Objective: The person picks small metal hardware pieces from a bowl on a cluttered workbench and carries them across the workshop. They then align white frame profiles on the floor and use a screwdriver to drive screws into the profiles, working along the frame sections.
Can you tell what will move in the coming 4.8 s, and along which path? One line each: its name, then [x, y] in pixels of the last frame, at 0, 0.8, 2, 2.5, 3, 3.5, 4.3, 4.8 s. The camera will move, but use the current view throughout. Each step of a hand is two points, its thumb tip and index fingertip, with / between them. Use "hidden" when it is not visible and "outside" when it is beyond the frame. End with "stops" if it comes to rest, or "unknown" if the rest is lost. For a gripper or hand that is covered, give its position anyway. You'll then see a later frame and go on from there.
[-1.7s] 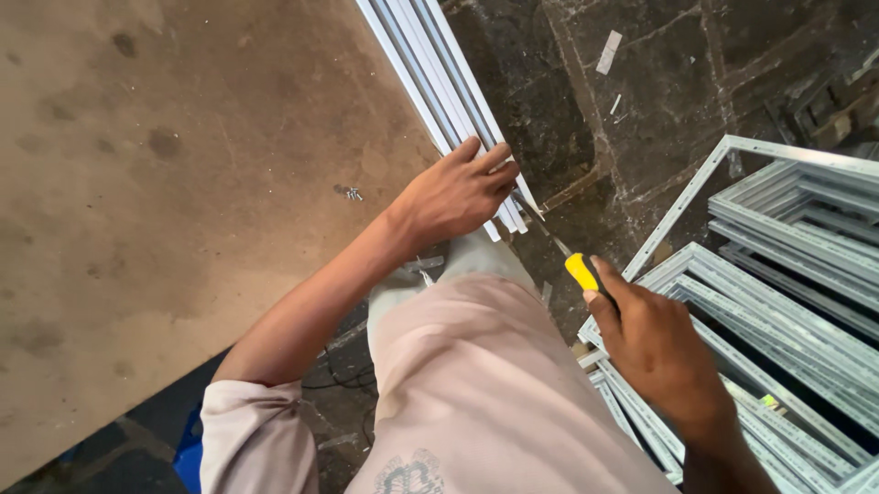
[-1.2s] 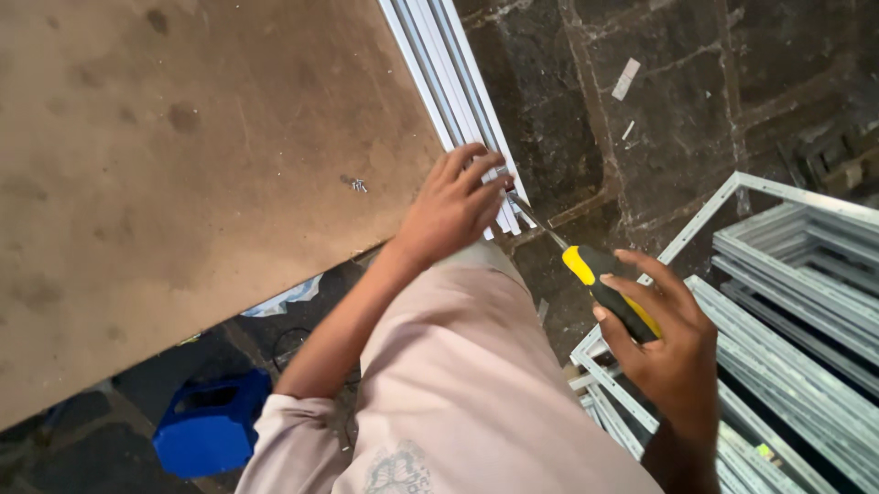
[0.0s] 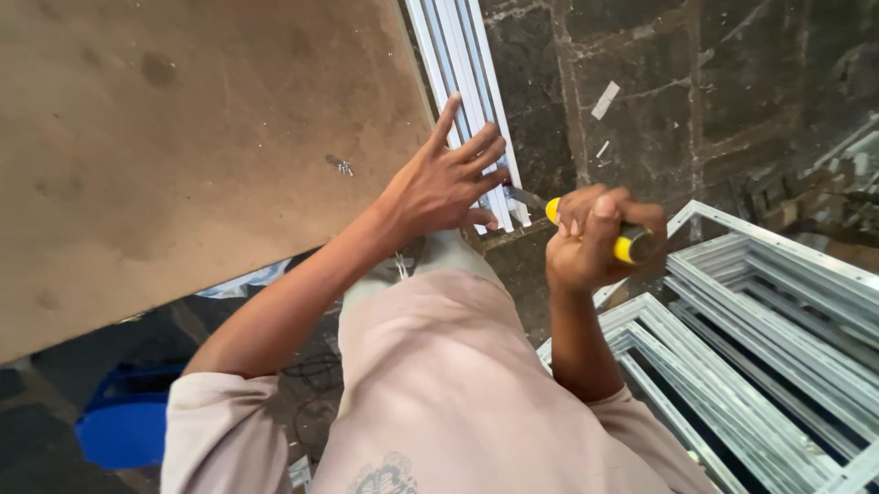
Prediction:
yellow and black screwdriver: [563, 213] [669, 279] [563, 196] [569, 209] [562, 221] [563, 239] [579, 213] [584, 213]
left hand: [494, 226]/[501, 168] [438, 227]/[433, 198] [513, 209]/[487, 177] [510, 211]/[493, 174] [502, 211]/[494, 173] [507, 209]/[496, 171] [513, 219]/[484, 178] [510, 219]/[484, 189]
right hand: [605, 197]/[611, 216] [804, 345]/[760, 334] [546, 210]/[555, 198] [553, 219]/[558, 213] [549, 242]/[561, 231] [553, 262]/[566, 250] [587, 244]/[593, 229] [593, 236]/[599, 221]

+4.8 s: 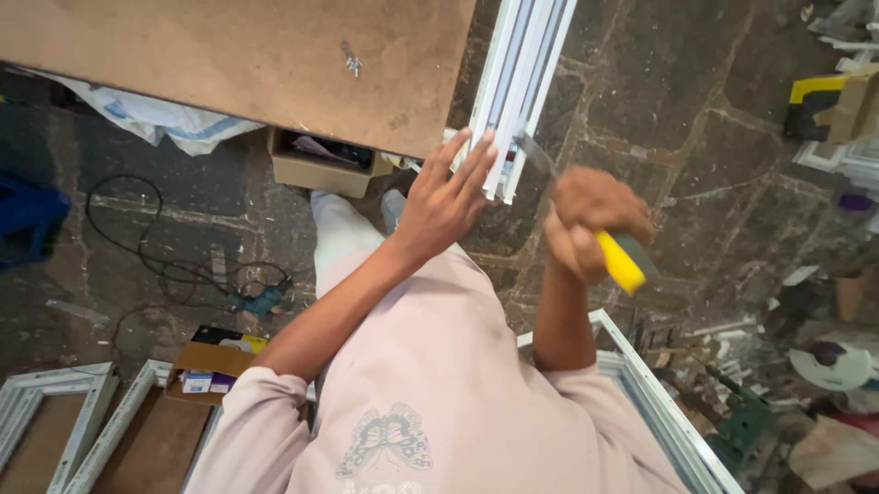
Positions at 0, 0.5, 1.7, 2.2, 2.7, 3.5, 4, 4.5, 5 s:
yellow and black screwdriver: [580, 207] [535, 281] [510, 259] [512, 255] [516, 248] [568, 196] [500, 238] [479, 232] [478, 232]
left hand: [490, 200]/[491, 149] [478, 215]/[440, 142] [500, 191]/[470, 128] [504, 183]/[474, 121] [498, 180]/[477, 129] [492, 206]/[470, 133] [490, 212]/[474, 110] [483, 214]/[470, 121] [479, 213]/[467, 117]
right hand: [578, 230]/[585, 226] [509, 326]/[528, 318] [473, 298]/[492, 295] [476, 294]/[499, 294] [481, 285]/[504, 286] [556, 233]/[565, 229] [466, 285]/[487, 279] [435, 269]/[455, 272] [437, 275]/[457, 273]

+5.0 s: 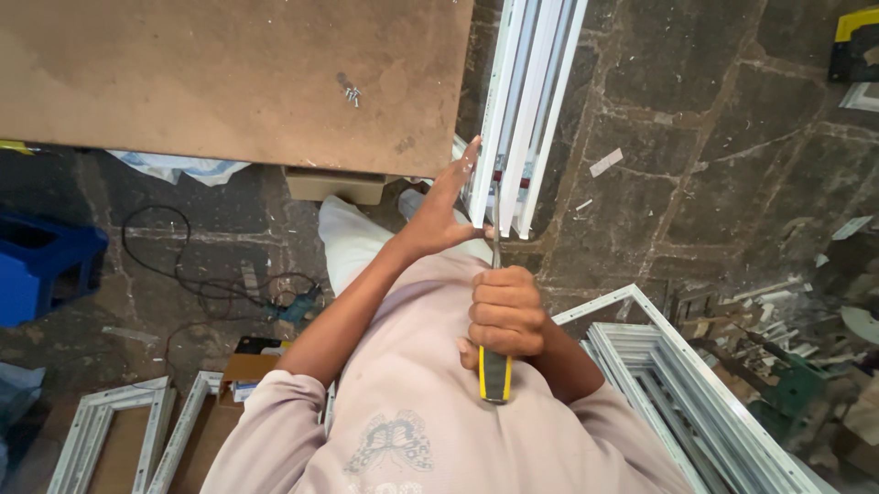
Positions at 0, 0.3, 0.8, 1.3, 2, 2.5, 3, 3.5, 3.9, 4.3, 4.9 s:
yellow and black screwdriver: [496, 284] [506, 295] [578, 304] [588, 306] [626, 225] [727, 98] outside outside hidden hidden hidden
left hand: [496, 238]/[474, 141] [498, 230]/[470, 136] [481, 220]/[490, 156] [475, 213]/[481, 150] [442, 201]/[455, 210] [694, 79]/[695, 77] outside unknown
right hand: [458, 333]/[478, 328] [471, 346]/[492, 341] [537, 345]/[557, 339] [545, 344]/[568, 339] [606, 217]/[626, 218] [708, 97]/[725, 92] outside outside unknown

